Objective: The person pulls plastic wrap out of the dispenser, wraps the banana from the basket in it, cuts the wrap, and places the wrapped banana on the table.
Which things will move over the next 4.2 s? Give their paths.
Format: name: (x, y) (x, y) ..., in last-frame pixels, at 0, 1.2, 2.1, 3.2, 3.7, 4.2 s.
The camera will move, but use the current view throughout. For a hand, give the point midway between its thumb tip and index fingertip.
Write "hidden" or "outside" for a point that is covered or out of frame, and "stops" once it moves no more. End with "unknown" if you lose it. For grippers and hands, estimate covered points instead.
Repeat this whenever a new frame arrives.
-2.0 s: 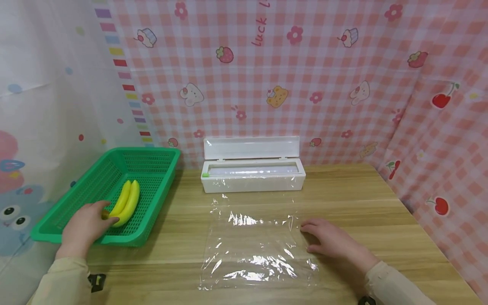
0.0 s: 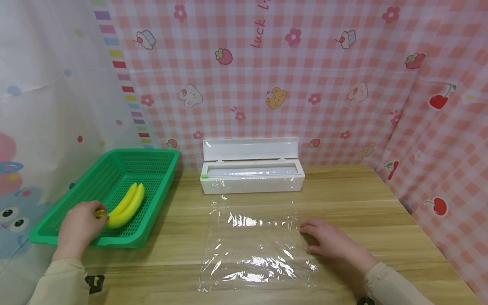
yellow banana bunch: (128, 207) (128, 193) (136, 183) (169, 184) (190, 188) (212, 198)
left hand: (112, 211) (109, 203) (113, 194) (144, 192) (164, 195) (187, 201)

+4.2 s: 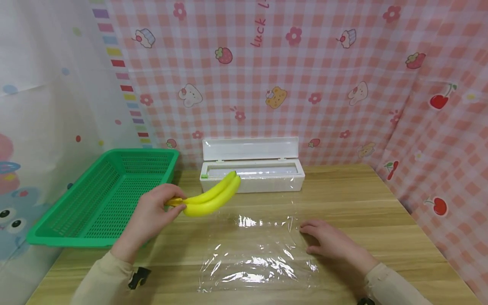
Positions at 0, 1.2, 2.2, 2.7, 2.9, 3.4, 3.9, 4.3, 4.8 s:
yellow banana bunch: (212, 198) (253, 227) (264, 229) stops
left hand: (187, 201) (228, 220) (241, 220) (242, 221) (242, 221) (242, 221) (242, 219) (242, 219) (240, 214)

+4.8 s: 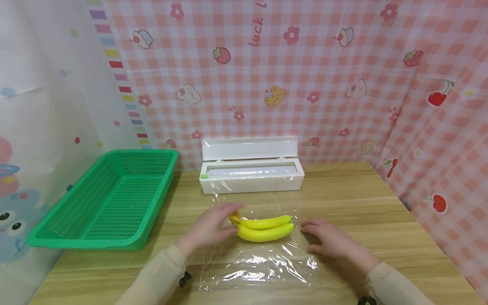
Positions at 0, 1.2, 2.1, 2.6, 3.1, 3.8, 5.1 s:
left hand: (240, 214) (203, 233) (207, 271) (205, 282) (203, 282) (203, 279) (205, 270)
right hand: (300, 235) (313, 245) (315, 274) stops

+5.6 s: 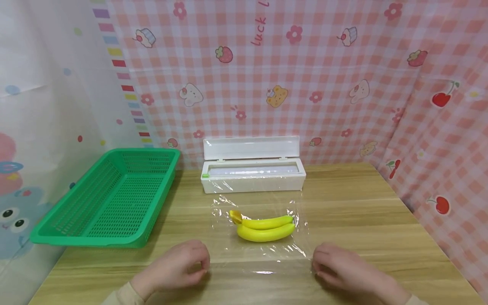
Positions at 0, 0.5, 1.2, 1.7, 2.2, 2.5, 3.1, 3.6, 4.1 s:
clear plastic wrap sheet: (258, 235) (257, 227) (257, 216) (257, 213) stops
left hand: (206, 265) (203, 251) (202, 237) (203, 225) (206, 214) (207, 210) stops
right hand: (313, 267) (313, 253) (315, 237) (312, 227) (311, 220) (309, 217) (306, 213) (301, 214) (299, 215)

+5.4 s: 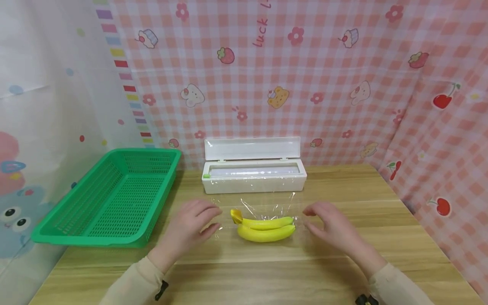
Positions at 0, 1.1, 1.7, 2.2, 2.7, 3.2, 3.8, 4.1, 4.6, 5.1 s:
left hand: (221, 214) (226, 239) (228, 233) (230, 219) (230, 211) (227, 208) stops
right hand: (300, 216) (285, 218) (287, 219) (288, 214) (289, 211) (288, 210) (288, 212) (287, 209) (276, 228) (280, 228)

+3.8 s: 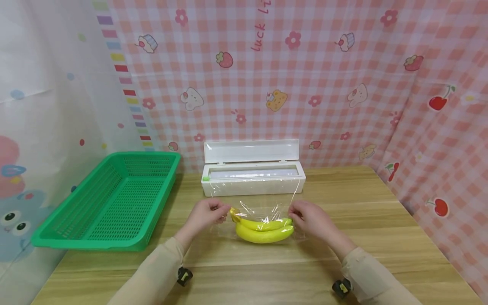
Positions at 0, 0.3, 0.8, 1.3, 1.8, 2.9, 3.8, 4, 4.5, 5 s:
left hand: (228, 208) (228, 209) (227, 209) (227, 209) (228, 208) (230, 202) (243, 219) stops
right hand: (287, 213) (286, 211) (275, 230) (279, 230) (280, 227) (279, 221) (277, 221) (277, 220) (276, 217) (276, 211)

